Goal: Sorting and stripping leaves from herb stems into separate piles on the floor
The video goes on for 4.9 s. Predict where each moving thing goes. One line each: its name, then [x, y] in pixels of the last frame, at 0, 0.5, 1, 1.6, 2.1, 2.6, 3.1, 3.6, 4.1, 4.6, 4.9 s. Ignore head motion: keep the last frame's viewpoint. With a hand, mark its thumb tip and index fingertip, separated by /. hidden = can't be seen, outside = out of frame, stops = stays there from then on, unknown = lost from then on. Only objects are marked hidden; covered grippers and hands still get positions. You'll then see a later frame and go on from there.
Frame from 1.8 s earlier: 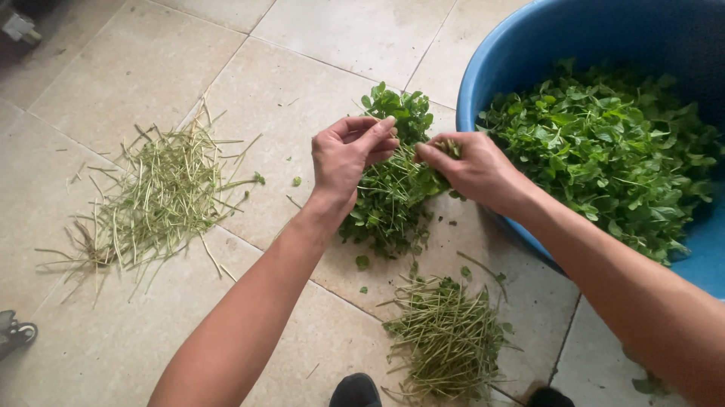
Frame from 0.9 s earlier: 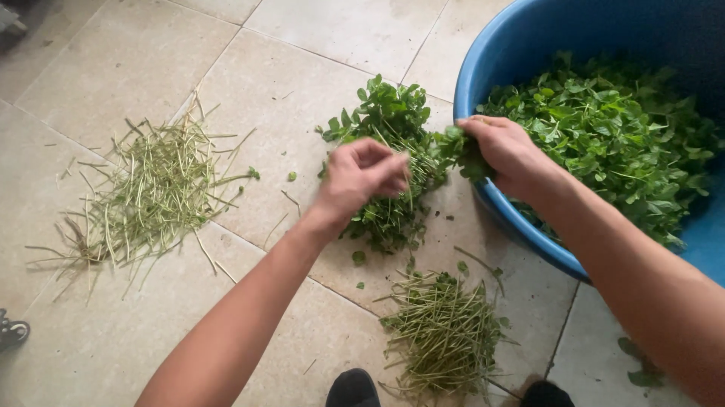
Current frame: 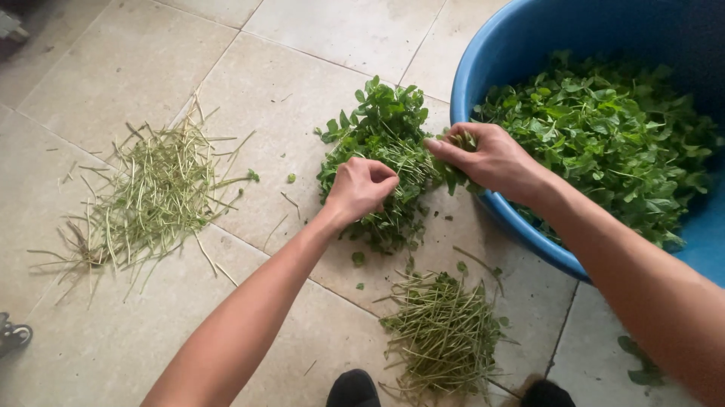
handful of green herb leaves: [455, 162] [441, 173] [466, 150] [467, 156] [449, 167] [453, 164] [441, 172] [453, 163] [463, 160] [463, 163] [459, 166]
leafy herb sprig: hidden hidden hidden [372, 165] [403, 160] [395, 156] [406, 146] [409, 178] hidden hidden hidden
long leafy herb sprig: hidden hidden hidden hidden hidden hidden hidden hidden hidden [379, 149] [351, 126]
left hand: [393, 184]/[398, 181] [397, 185]/[405, 185] [386, 227]/[386, 231] [367, 170]/[365, 167] [401, 168]/[395, 162] [388, 159]/[386, 156] [400, 143]/[391, 139] [406, 184]/[407, 177] [391, 182]/[403, 183] [369, 141]/[373, 141] [339, 93]/[336, 85]
right hand: [425, 150]/[438, 163] [428, 171]/[428, 167] [454, 117]/[452, 128] [453, 120]/[451, 131] [415, 146]/[412, 143] [429, 152]/[431, 166] [411, 158]/[407, 160] [436, 137]/[433, 146] [450, 127]/[446, 140] [451, 131]/[448, 146] [444, 137]/[441, 150]

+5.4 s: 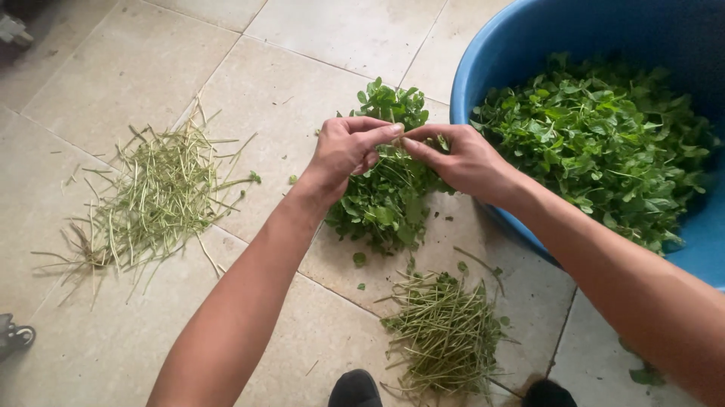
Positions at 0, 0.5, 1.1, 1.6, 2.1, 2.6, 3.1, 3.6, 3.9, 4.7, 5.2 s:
handful of green herb leaves: [436, 165] [451, 153] [439, 169] [439, 178] [447, 160] [465, 134] [443, 147] [436, 136] [457, 137] [474, 146] [476, 147]
long leafy herb sprig: [400, 144] [409, 138] [411, 146] [387, 140] [397, 117] [386, 94] [398, 117] [417, 122] [398, 129] hidden hidden
left hand: [394, 130]/[391, 128] [398, 124]/[391, 116] [403, 127]/[395, 119] [350, 100]/[342, 103] [355, 96]/[346, 101] [332, 83]/[327, 93] [374, 99]/[370, 107] [407, 127]/[406, 124] [386, 112]/[384, 113] [371, 160]/[377, 160] [374, 149]/[376, 144]
right hand: [407, 149]/[399, 145] [434, 113]/[435, 135] [407, 141]/[403, 147] [423, 174]/[408, 161] [436, 141]/[428, 150] [467, 110]/[461, 119] [420, 135]/[413, 127] [429, 118]/[427, 114] [450, 118]/[450, 119] [467, 117]/[461, 126] [469, 115]/[465, 122]

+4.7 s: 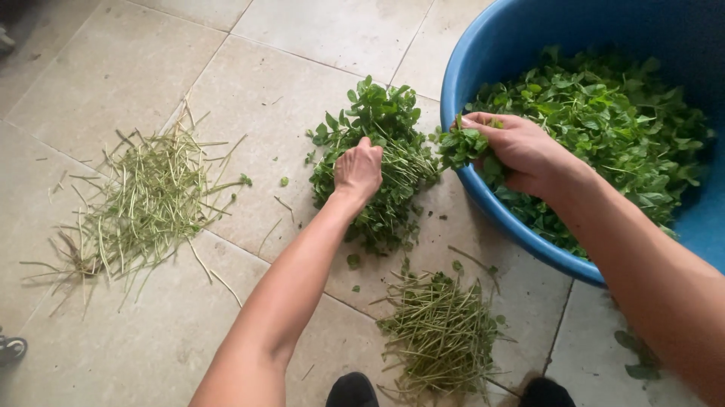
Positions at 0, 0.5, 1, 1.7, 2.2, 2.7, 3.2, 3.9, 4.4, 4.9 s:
handful of green herb leaves: [470, 149] [472, 150] [450, 166] [446, 173] [442, 178] [436, 174] [439, 176] [437, 180] [456, 164] [482, 153]
leafy herb sprig: hidden [375, 155] [393, 177] [403, 190] [391, 162] [401, 153] [403, 147] [392, 140] [421, 194] hidden
left hand: [366, 161]/[373, 161] [368, 151]/[371, 146] [393, 164]/[387, 158] [403, 172]/[410, 170] [389, 150]/[387, 149] [399, 146]/[392, 146] [401, 146]/[399, 145] [386, 132]/[385, 134] [423, 197]/[423, 194] [412, 219]/[408, 222]
right hand: [462, 120]/[456, 128] [464, 117]/[460, 125] [432, 139]/[429, 142] [420, 155]/[419, 165] [410, 163]/[408, 163] [408, 162]/[405, 158] [405, 148]/[402, 149] [410, 157]/[406, 155] [440, 136]/[440, 145] [473, 121]/[468, 133]

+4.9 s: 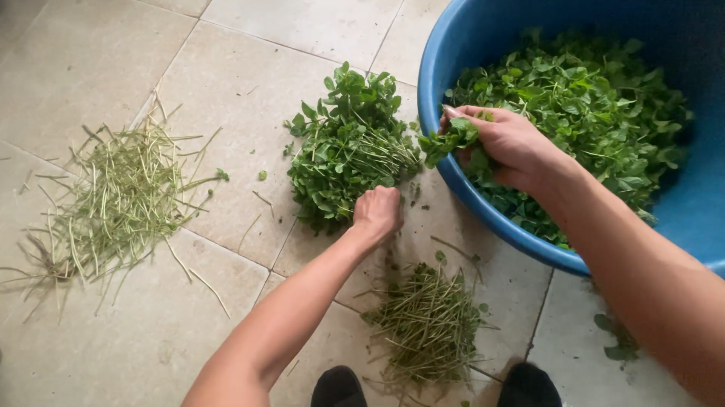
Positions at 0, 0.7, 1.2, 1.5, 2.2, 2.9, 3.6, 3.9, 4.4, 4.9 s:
handful of green herb leaves: [459, 142] [420, 186] [405, 191] [397, 186] [433, 167] [430, 171] [413, 181] [416, 172] [414, 172] [423, 170]
small herb sprig: [401, 199] [393, 180] [381, 181] [381, 177] hidden hidden hidden hidden hidden hidden
small herb sprig: hidden hidden hidden hidden hidden [351, 158] [378, 152] [379, 149] [393, 148] hidden
left hand: [394, 210]/[390, 213] [385, 192]/[389, 193] [373, 189]/[378, 189] [376, 185]/[384, 184] [362, 221]/[363, 224] [350, 154]/[347, 150] [372, 145]/[371, 139] [373, 141]/[372, 135] [392, 156]/[384, 148] [377, 221]/[379, 221]
right hand: [448, 109]/[444, 122] [398, 185]/[393, 178] [389, 183]/[390, 182] [392, 175]/[396, 175] [413, 141]/[412, 151] [410, 144]/[410, 155] [384, 167]/[382, 167] [393, 156]/[392, 159] [399, 144]/[396, 154] [406, 138]/[407, 153]

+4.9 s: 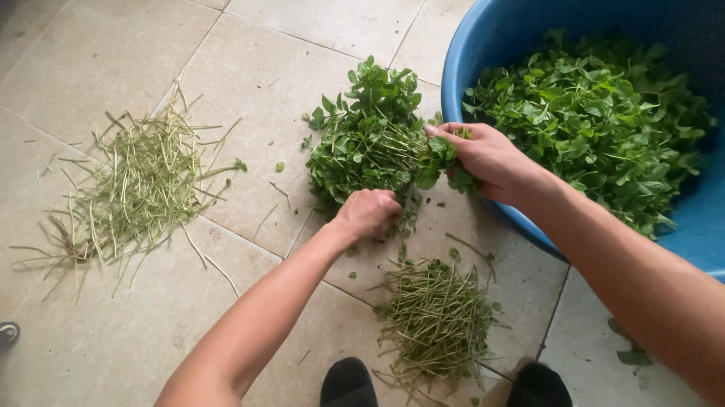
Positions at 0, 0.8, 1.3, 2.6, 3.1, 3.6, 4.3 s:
handful of green herb leaves: [446, 163] [435, 177] [454, 158] [430, 173] [425, 166] [434, 167] [438, 171]
small herb sprig: [401, 210] [409, 152] [415, 232] hidden hidden hidden hidden
leafy herb sprig: hidden hidden hidden [394, 150] [402, 142] [405, 133] [387, 127]
left hand: [393, 215]/[395, 215] [405, 145]/[397, 137] [424, 231]/[429, 223] [389, 124]/[378, 122] [399, 130]/[386, 126] [393, 129]/[380, 126] [380, 110]/[372, 106]
right hand: [430, 130]/[430, 146] [409, 162]/[408, 163] [441, 136]/[436, 140] [394, 154]/[393, 151] [407, 149]/[404, 150] [411, 134]/[403, 142] [408, 147]/[406, 153]

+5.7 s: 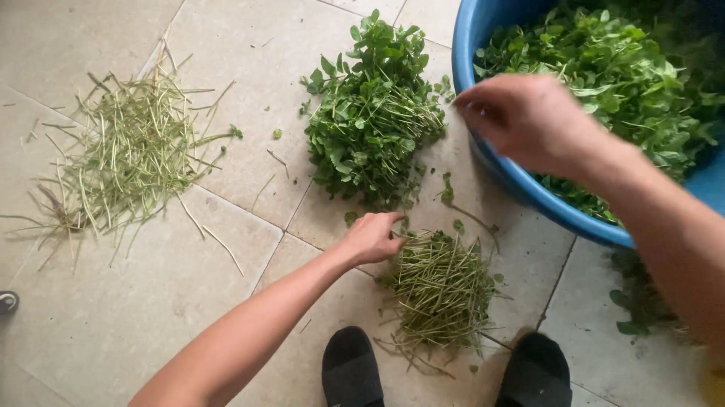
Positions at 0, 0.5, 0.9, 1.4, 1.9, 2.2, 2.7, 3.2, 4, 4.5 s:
short herb sprig: hidden hidden hidden [428, 218] [393, 203] [392, 183] [396, 162] hidden hidden hidden
broad-leaved herb sprig: hidden hidden hidden hidden hidden hidden hidden hidden [401, 58] [426, 75]
left hand: [397, 240]/[401, 217] [407, 276]/[405, 264] [393, 249]/[396, 240] [391, 239]/[392, 237] [394, 191]/[391, 203] [390, 162]/[385, 183] [394, 151]/[392, 173] [353, 141]/[338, 136] [322, 9]/outside [407, 27]/[410, 10]
right hand: [472, 118]/[459, 113] [415, 196]/[403, 200] [422, 205]/[423, 197] [423, 224]/[433, 218] [399, 208]/[391, 209] [399, 185]/[393, 185] [407, 163]/[407, 162] [466, 106]/[434, 104] [459, 67]/[443, 51] [434, 68]/[425, 80]

